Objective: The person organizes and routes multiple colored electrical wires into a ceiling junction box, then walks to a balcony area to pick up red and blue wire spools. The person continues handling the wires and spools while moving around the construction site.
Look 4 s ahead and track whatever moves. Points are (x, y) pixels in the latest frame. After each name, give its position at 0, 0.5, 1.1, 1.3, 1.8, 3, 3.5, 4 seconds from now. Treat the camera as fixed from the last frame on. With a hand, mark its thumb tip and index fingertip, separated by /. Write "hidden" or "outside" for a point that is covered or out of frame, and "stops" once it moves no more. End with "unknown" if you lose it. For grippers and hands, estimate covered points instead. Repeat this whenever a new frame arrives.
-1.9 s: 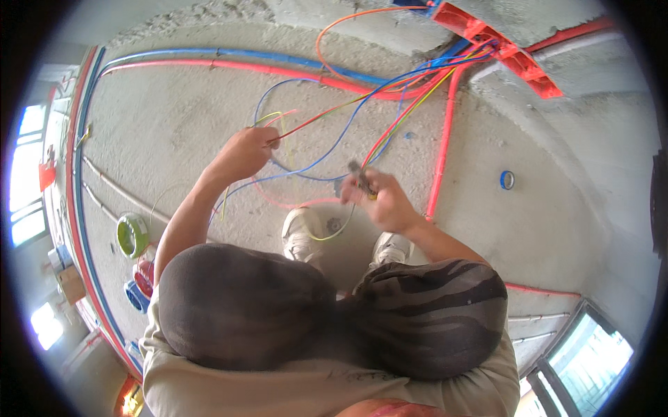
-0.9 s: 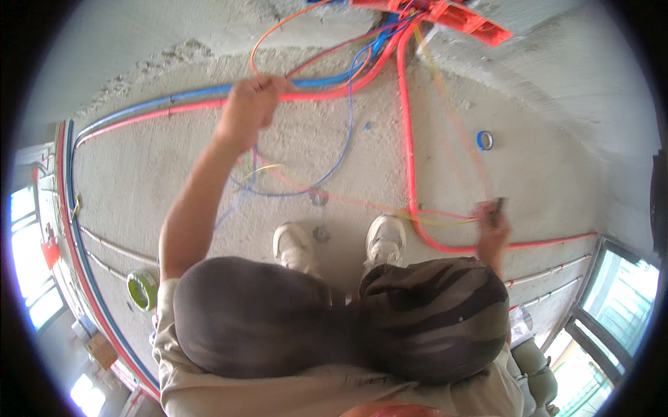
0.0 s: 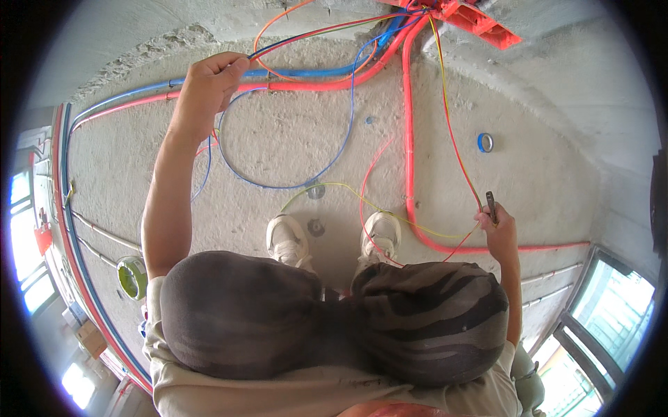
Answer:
pliers with yellow-black handles: (492, 206) (479, 170) (296, 191) (284, 198) (257, 218) (294, 233) (485, 137) (499, 348)
bundle of red, blue and yellow wires: (324, 30) (337, 82) (323, 107) (318, 115) (309, 135) (352, 81) stops
pair of red and yellow wires: (450, 123) (455, 97) (452, 84) (452, 84) (452, 84) (452, 84) (452, 84) hidden
blue tape roll: (485, 143) (485, 143) (485, 143) (485, 143) (485, 143) (485, 143) (481, 143) (494, 359)
left hand: (244, 59)/(253, 66) (284, 132)/(292, 137) (255, 185)/(260, 188) (246, 199)/(250, 205) (234, 225)/(237, 224) (155, 219)/(130, 206) (228, 170)/(228, 150) (89, 321)/(85, 305)
right hand: (483, 213)/(482, 215) (455, 167)/(458, 162) (309, 211)/(298, 180) (296, 220)/(284, 188) (271, 231)/(255, 202) (305, 246)/(308, 244) (481, 150)/(487, 146) (493, 362)/(490, 362)

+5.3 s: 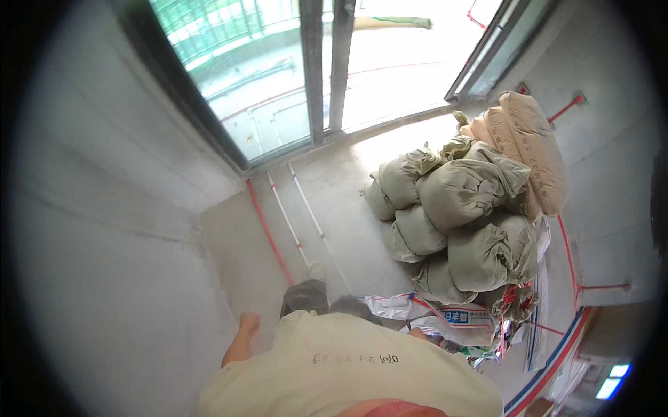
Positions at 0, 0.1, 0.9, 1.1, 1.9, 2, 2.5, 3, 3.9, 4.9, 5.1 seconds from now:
pliers with yellow-black handles: hidden hidden (411, 221) hidden hidden hidden hidden hidden hidden (314, 25) (302, 28)
blue tape roll: hidden hidden (409, 217) hidden hidden hidden hidden hidden (356, 13) hidden hidden
left hand: (262, 317)/(261, 318) (267, 262)/(265, 264) (299, 161)/(295, 164) (317, 138)/(313, 141) (388, 70)/(384, 73) (391, 65)/(386, 68) (389, 68)/(387, 71) (359, 23)/(356, 27) (354, 36)/(356, 38) (372, 23)/(373, 23) (371, 20)/(372, 19)
right hand: (404, 332)/(407, 333) (407, 327)/(410, 329) (410, 210)/(409, 212) (412, 212)/(413, 213) (451, 101)/(451, 104) (452, 92)/(451, 94) (435, 60)/(435, 62) (413, 34)/(414, 35) (356, 14)/(357, 15) (311, 27)/(313, 26) (307, 28)/(307, 27)

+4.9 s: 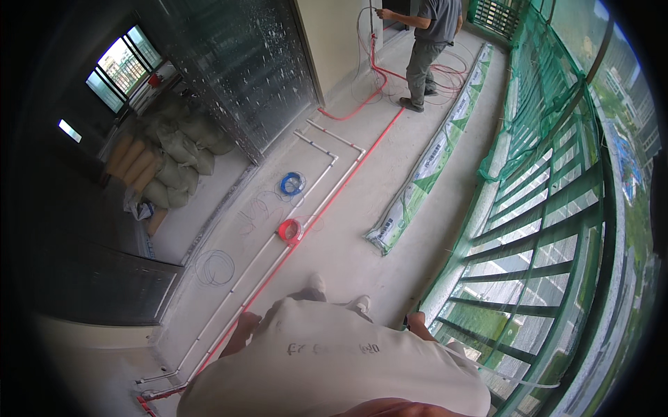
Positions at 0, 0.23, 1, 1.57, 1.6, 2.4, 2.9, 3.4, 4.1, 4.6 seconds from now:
pliers with yellow-black handles: (407, 321) (413, 288) (401, 297) (291, 247) (288, 247) (284, 239) (295, 241) (316, 242) (356, 264) (350, 226)
left hand: (264, 320)/(261, 320) (266, 328)/(264, 330) (261, 309)/(259, 312) (274, 239)/(284, 246) (274, 237)/(286, 245) (279, 242)/(289, 243) (267, 290)/(266, 291) (273, 301)/(281, 302) (267, 279)/(272, 279) (272, 273)/(274, 269)
right hand: (409, 314)/(407, 319) (405, 293)/(405, 295) (388, 304)/(390, 307) (293, 254)/(294, 247) (291, 254)/(291, 247) (284, 248)/(280, 240) (300, 252)/(298, 245) (320, 254)/(322, 247) (353, 272)/(361, 273) (348, 230)/(344, 227)

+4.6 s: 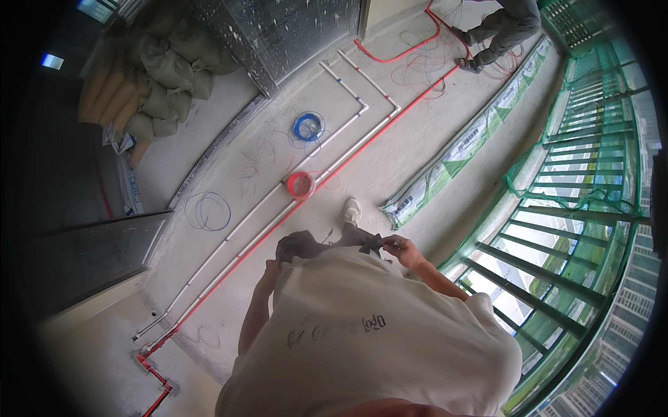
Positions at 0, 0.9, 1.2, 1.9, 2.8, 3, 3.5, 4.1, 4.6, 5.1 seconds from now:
pliers with yellow-black handles: (388, 244) (368, 212) hidden hidden hidden hidden hidden hidden hidden hidden
left hand: (285, 266)/(285, 258) (252, 234)/(253, 236) (247, 223)/(246, 222) (253, 203)/(251, 202) (285, 212)/(285, 215) (305, 201)/(300, 199) (308, 191)/(309, 194) (303, 197)/(305, 204) (297, 189)/(302, 190) (297, 186)/(289, 185)
right hand: (386, 248)/(381, 242) (359, 218)/(356, 210) (361, 205)/(360, 198) (360, 188)/(361, 179) (360, 169)/(361, 168) (345, 170)/(347, 171) (330, 187)/(332, 185) (317, 159)/(313, 157) (312, 186)/(313, 184) (302, 193)/(306, 201)

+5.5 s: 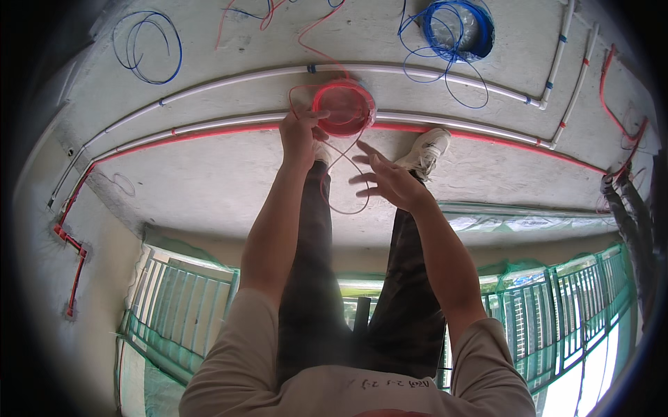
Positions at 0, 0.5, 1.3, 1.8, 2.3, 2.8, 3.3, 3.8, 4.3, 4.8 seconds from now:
left hand: (313, 111)/(314, 105) (289, 167)/(297, 166) (187, 222)/(191, 222) (343, 166)/(344, 168) (316, 124)/(315, 123) (330, 125)/(330, 126) (320, 110)/(324, 110) (327, 117)/(324, 115) (332, 126)/(329, 125) (328, 126)/(326, 123)
right hand: (373, 154)/(358, 147) (333, 151)/(329, 152) (359, 105)/(360, 108) (362, 107)/(360, 113) (367, 116)/(372, 117) (384, 79)/(399, 70) (357, 133)/(358, 129) (346, 129)/(336, 118) (373, 86)/(382, 69) (371, 63)/(386, 44)

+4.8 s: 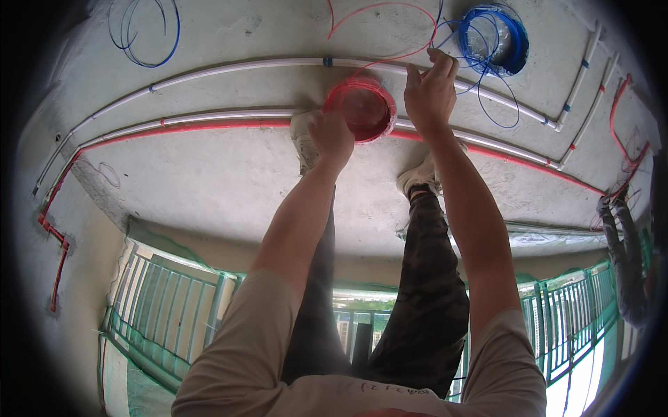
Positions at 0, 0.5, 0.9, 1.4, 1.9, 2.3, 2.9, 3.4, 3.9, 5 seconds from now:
red wire coil: (360, 108) (358, 106) (360, 109) (364, 107) (359, 108) (357, 108) (360, 109) (363, 111) (360, 112) (381, 113)
left hand: (339, 126)/(336, 123) (343, 125)/(333, 122) (309, 111)/(322, 113) (325, 100)/(326, 97) (326, 128)/(330, 122) (332, 137)/(335, 129) (327, 141)/(324, 106) (337, 113)/(335, 106) (339, 86)/(336, 77) (420, 24)/(420, 32)
right hand: (405, 62)/(424, 43) (360, 132)/(364, 131) (333, 166)/(332, 161) (348, 135)/(346, 114) (379, 102)/(377, 82) (363, 114)/(379, 89) (404, 133)/(404, 129) (406, 124)/(405, 122) (439, 102)/(446, 95) (513, 58)/(531, 50)

